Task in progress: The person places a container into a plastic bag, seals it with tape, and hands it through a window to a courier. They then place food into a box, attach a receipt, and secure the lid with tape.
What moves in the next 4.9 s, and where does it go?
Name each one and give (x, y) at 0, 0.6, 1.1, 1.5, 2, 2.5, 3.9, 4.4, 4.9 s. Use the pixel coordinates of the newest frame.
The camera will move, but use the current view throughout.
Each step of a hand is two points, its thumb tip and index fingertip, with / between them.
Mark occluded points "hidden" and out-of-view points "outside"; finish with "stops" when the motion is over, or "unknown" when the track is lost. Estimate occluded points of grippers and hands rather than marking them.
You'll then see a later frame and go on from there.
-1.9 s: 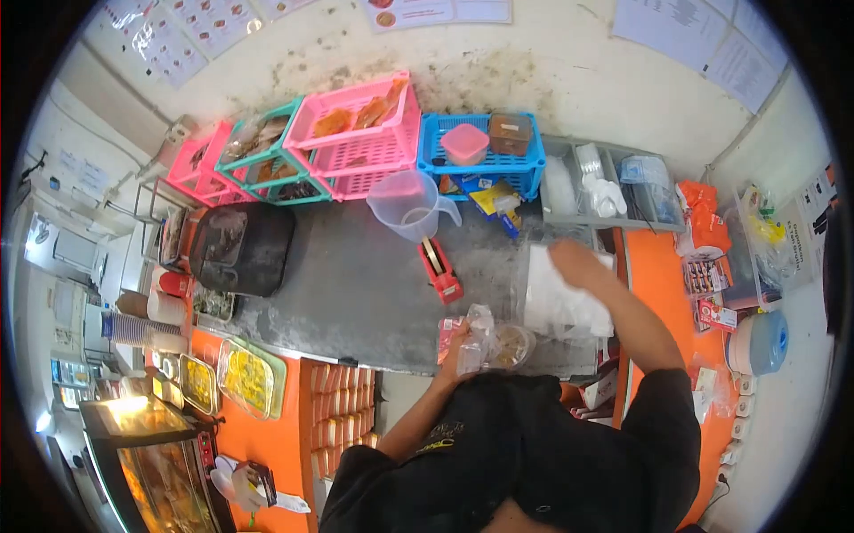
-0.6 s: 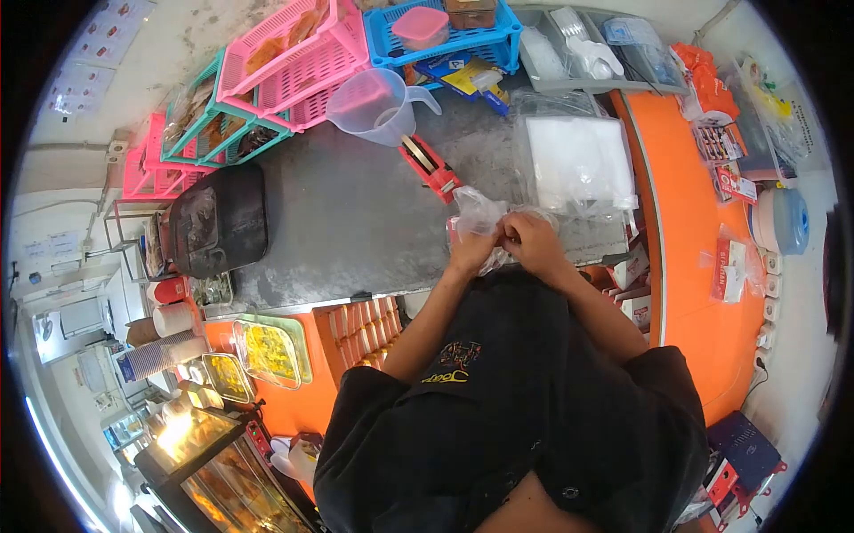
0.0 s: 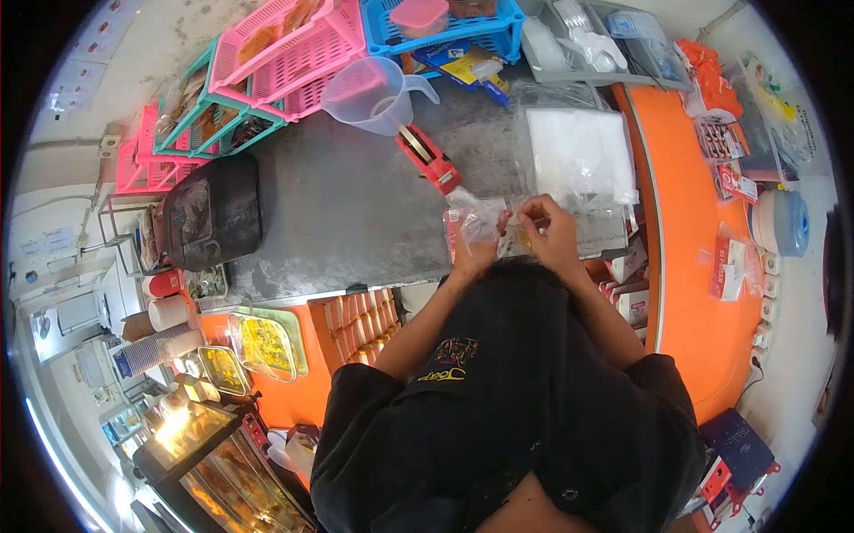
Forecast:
clear plastic bag with red box and food cup: (486, 228) (487, 227) (486, 228) (489, 232) (504, 219) (627, 248) hidden (698, 317) (704, 321)
left hand: (505, 216)/(504, 214) (504, 217)/(505, 217) (498, 219)/(501, 217) (492, 214)/(504, 211) (505, 221)/(499, 207) (618, 245)/(616, 240) (481, 418)/(486, 420) (478, 413)/(472, 408) (664, 331)/(659, 332)
right hand: (523, 216)/(527, 213) (512, 223)/(512, 221) (513, 217)/(514, 215) (518, 212)/(517, 206) (519, 208)/(515, 186) (652, 258)/(658, 246) (480, 401)/(491, 391) (688, 346)/(695, 343) (724, 318)/(723, 312)

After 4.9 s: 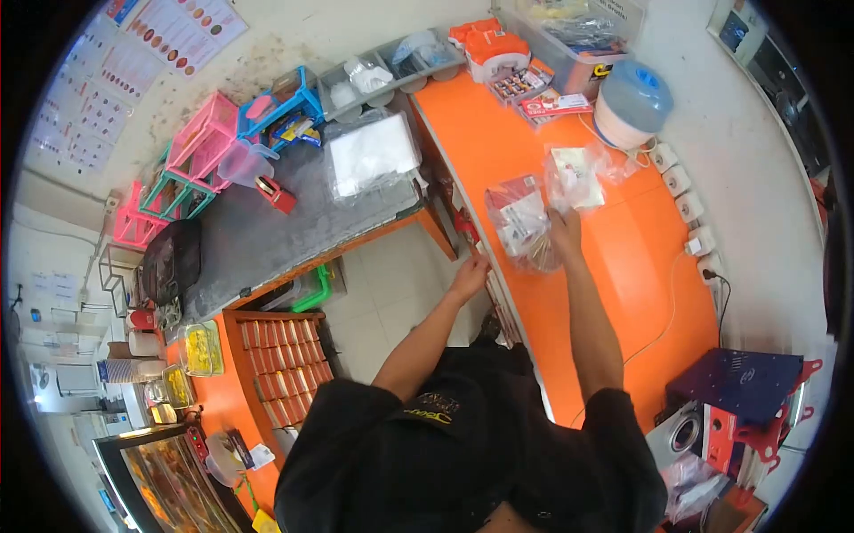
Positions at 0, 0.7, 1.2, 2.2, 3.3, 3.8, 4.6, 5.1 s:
clear plastic bag with red box and food cup: (523, 224) (629, 282) (631, 286) (711, 204) (768, 73) (774, 85) (767, 73) (767, 73)
left hand: (483, 258)/(487, 266) (591, 227)/(614, 246) (607, 235)/(631, 258) (584, 271)/(584, 267) (561, 265)/(557, 261) stops
right hand: (548, 207)/(551, 206) (616, 342)/(626, 323) (612, 343)/(628, 326) (739, 238)/(728, 232) (769, 72)/(778, 81) (779, 126)/(799, 135) (779, 124)/(788, 135) (779, 123)/(784, 134)

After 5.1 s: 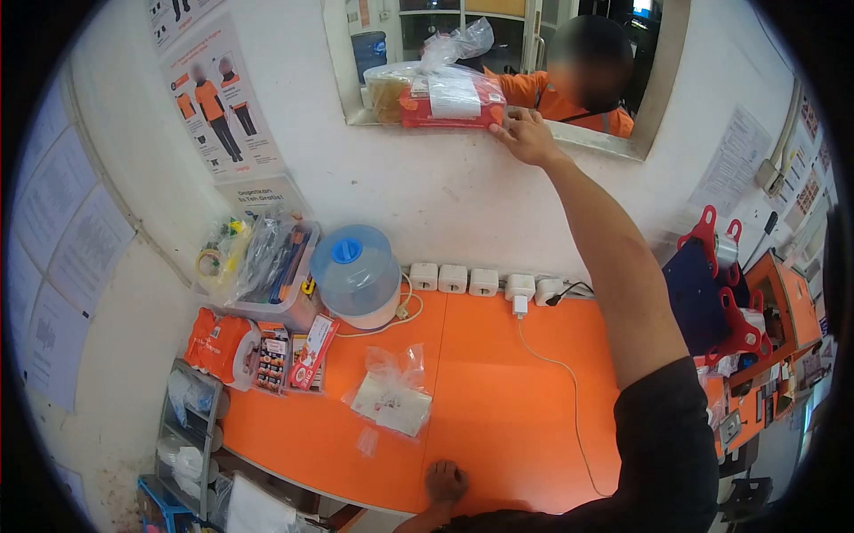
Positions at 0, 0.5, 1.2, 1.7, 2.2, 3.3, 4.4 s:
left hand: (459, 469)/(454, 471) (460, 470)/(454, 472) (460, 470)/(455, 472) (461, 470)/(455, 473) (461, 470)/(455, 472) (455, 477)/(450, 483) outside
right hand: (490, 129)/(500, 124) (496, 149)/(504, 112) (519, 472)/(526, 471) (519, 472)/(525, 467) (519, 473)/(524, 467) (521, 473)/(527, 472) (512, 500)/(516, 503)

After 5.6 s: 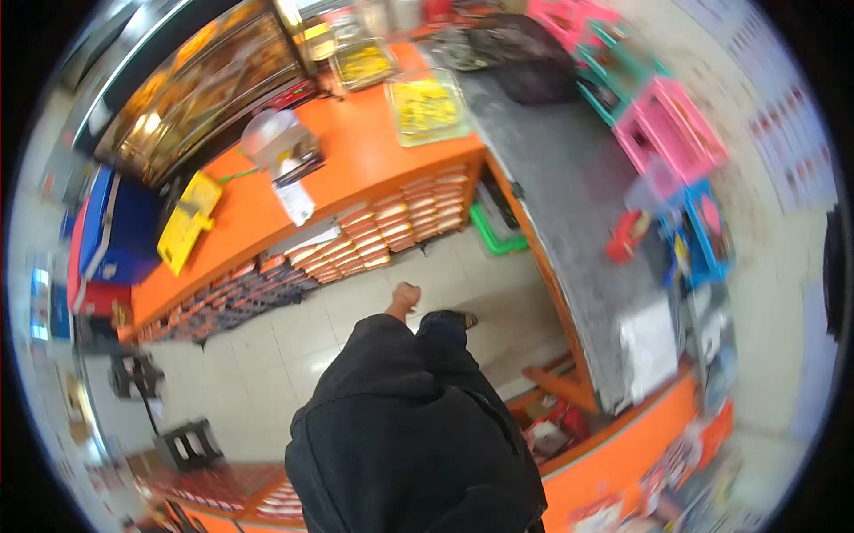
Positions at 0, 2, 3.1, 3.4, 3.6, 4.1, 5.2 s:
orange Mang Katsu food box: (291, 155) (583, 182) (584, 179) (584, 179) (584, 179) (584, 179) (590, 184)
white paper receipt: (294, 201) (284, 221) (453, 148) (563, 225) (576, 255) (576, 257) (551, 244)
black pen: hidden (309, 178) (509, 219) (584, 286) (584, 292) (586, 279) (602, 287)
left hand: (413, 286)/(411, 289) (285, 221)/(274, 223) (441, 163)/(431, 119) (547, 226)/(567, 189) (565, 254)/(591, 229) (552, 258)/(584, 238) (577, 153)/(574, 143)
right hand: (521, 416)/(518, 423) (588, 212)/(589, 216) (503, 200)/(497, 195) (581, 262)/(581, 259) (584, 270)/(585, 269) (583, 263)/(579, 267) (624, 193)/(630, 192)

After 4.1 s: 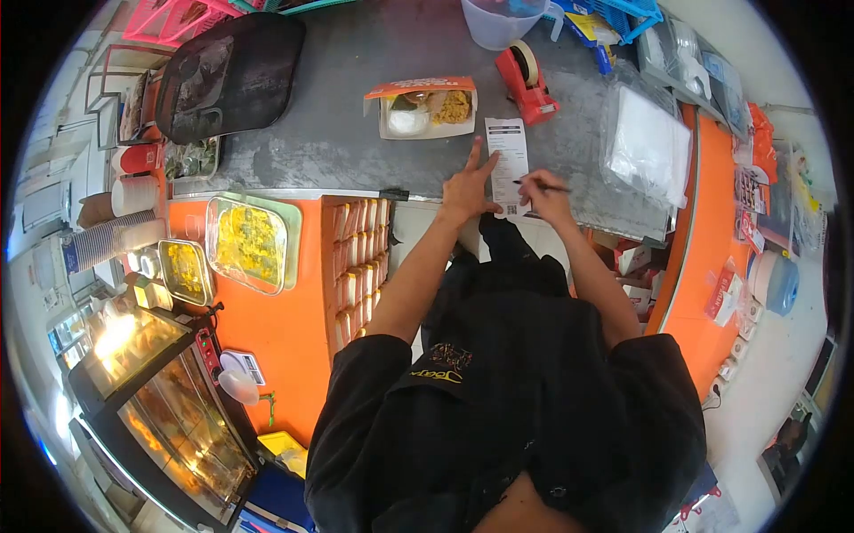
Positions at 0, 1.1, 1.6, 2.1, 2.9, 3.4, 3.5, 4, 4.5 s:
orange Mang Katsu food box: (426, 109) (435, 106) (437, 112) (437, 115) (446, 107) (446, 106) (446, 104) (448, 101) (426, 91)
white paper receipt: (508, 165) (472, 169) stops
black pen: (543, 185) (561, 166) stops
left hand: (496, 213)/(497, 154) (382, 110)/(364, 101) (388, 122)/(375, 105) (427, 149)/(418, 100) (450, 138)/(440, 104) (451, 138)/(438, 104) (451, 134)/(437, 101) (448, 134)/(439, 97) (482, 156)/(467, 129)
right hand: (524, 180)/(524, 184) (478, 70)/(481, 57) (481, 89)/(473, 70) (460, 143)/(449, 96) (544, 102)/(540, 104) (512, 127)/(510, 133) (476, 132)/(477, 139) (468, 133)/(483, 132) (655, 171)/(653, 165)

